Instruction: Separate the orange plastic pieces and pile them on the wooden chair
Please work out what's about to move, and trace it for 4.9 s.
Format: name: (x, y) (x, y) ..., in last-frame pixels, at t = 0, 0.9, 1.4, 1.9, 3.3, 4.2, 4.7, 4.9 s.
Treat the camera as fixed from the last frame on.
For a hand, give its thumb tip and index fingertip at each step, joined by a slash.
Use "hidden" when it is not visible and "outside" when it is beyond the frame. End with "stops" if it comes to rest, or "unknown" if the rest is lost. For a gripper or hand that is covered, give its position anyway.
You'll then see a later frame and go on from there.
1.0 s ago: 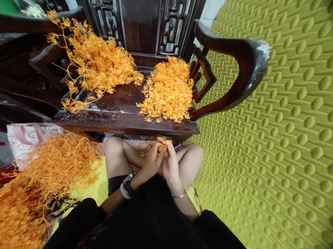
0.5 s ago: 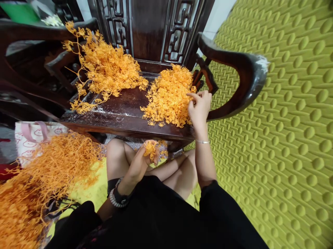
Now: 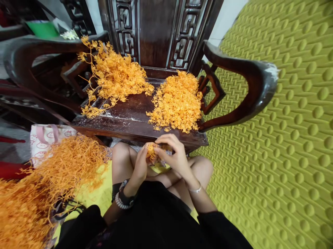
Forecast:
small orange plastic sprig: (151, 151) (150, 155) (128, 169) (156, 161) (167, 155) (172, 150) (174, 155) (182, 153)
left hand: (149, 145)/(153, 145) (149, 141)/(140, 154) (126, 144)/(119, 166) (108, 118)/(108, 134) (152, 127)/(145, 144) (166, 139)/(167, 139) (169, 143)/(171, 147) (168, 135)/(172, 138)
right hand: (158, 143)/(158, 140) (152, 155)/(150, 159) (133, 170)/(135, 176) (166, 157)/(164, 167) (180, 165)/(170, 176) (181, 152)/(171, 161) (181, 158)/(176, 174) (194, 162)/(184, 176)

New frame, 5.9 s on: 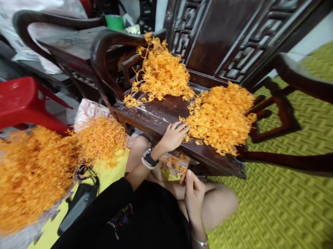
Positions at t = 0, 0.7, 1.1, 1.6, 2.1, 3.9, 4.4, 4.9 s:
small orange plastic sprig: (184, 174) (157, 155) (101, 144) hidden hidden hidden hidden hidden
tangled bunch of orange plastic branches: (173, 163) (173, 163) (173, 163) (170, 161) hidden (191, 202) (284, 248) (269, 230)
long branching orange plastic sprig: hidden hidden hidden hidden hidden (144, 180) (122, 144) (137, 145)
left hand: (185, 134)/(192, 127) (156, 157)/(157, 162) (106, 140)/(106, 142) (116, 142)/(109, 139) (122, 145)/(119, 140) (143, 147)/(145, 151) (109, 140)/(113, 145) (115, 142)/(125, 139)
right hand: (189, 172)/(183, 185) (159, 156)/(160, 166) (171, 154)/(170, 161) (178, 165)/(178, 167) unknown

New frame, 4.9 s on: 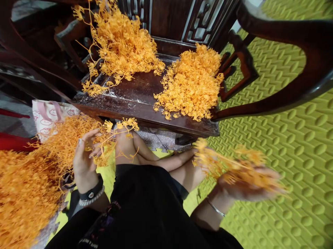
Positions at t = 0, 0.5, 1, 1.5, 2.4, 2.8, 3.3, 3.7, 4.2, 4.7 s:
tangled bunch of orange plastic branches: (239, 168) (170, 136) (175, 171) stops
long branching orange plastic sprig: (113, 135) (119, 131) (139, 138) (151, 151) (169, 176) (177, 200) (147, 140) (165, 147) (166, 147) (119, 136)
handful of orange plastic florets: hidden hidden hidden hidden hidden (288, 178) (195, 154) (184, 168) (170, 186) (155, 204)
left hand: (82, 138)/(97, 132) (96, 135)/(111, 130) (122, 136)/(137, 132) (141, 160)/(151, 145) (166, 176)/(161, 184) (162, 180)/(154, 191) (153, 144)/(162, 156) (173, 158)/(174, 166) (165, 148)/(171, 150) (104, 144)/(121, 147)
right hand: (263, 177)/(226, 158) (171, 140)/(171, 139) (157, 150)/(156, 146) (153, 160)/(149, 161) (177, 155)/(176, 162) outside/(312, 184) (201, 149)/(199, 139) (176, 153)/(173, 152) (164, 158)/(164, 167) (154, 202)/(152, 206)

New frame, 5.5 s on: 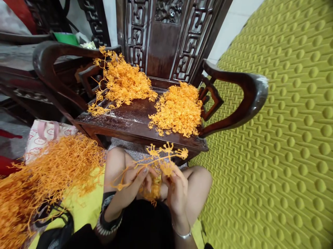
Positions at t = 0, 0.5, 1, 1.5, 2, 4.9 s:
long branching orange plastic sprig: (156, 164) (150, 176) (125, 172) (139, 170) (138, 172) hidden
handful of orange plastic florets: hidden hidden (224, 171) (191, 128) hidden hidden
left hand: (146, 167)/(157, 176) (152, 182)/(146, 191) (127, 176)/(125, 195) (136, 177)/(137, 192) (137, 179)/(139, 191) unknown
right hand: (170, 170)/(163, 167) (178, 168)/(177, 183) (228, 166)/(219, 165) (187, 129)/(188, 122) (188, 99)/(188, 97) (328, 209)/(267, 208)

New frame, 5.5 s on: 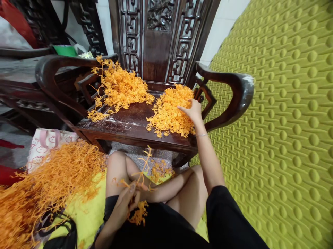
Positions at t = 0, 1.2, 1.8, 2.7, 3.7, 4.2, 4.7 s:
long branching orange plastic sprig: (139, 185) (141, 172) (136, 169) (147, 180) (154, 173) (153, 177) (151, 188)
left hand: (135, 183)/(145, 191) (139, 163)/(147, 157) (119, 158)/(114, 177) (123, 169)/(129, 180) (143, 171)/(149, 156) (151, 183)/(155, 173) (143, 188)/(148, 190)
right hand: (180, 103)/(188, 100) (154, 180)/(151, 180) (148, 191)/(151, 168) (161, 168)/(154, 173) (165, 164)/(158, 166) (161, 164)/(160, 166) (159, 169)/(160, 173)

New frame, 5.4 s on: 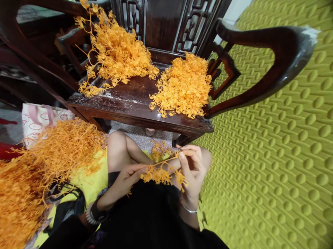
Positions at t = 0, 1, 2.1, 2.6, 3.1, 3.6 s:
long branching orange plastic sprig: (161, 173) hidden (133, 154) (134, 153) (140, 157) (144, 156)
small orange plastic floret cluster: hidden (221, 140) (188, 117) (193, 114) (196, 115) hidden
right hand: (181, 154)/(179, 156) (229, 137)/(222, 140) (187, 116)/(187, 119) (189, 114)/(188, 120) (193, 115)/(192, 119) (184, 123)/(181, 122)

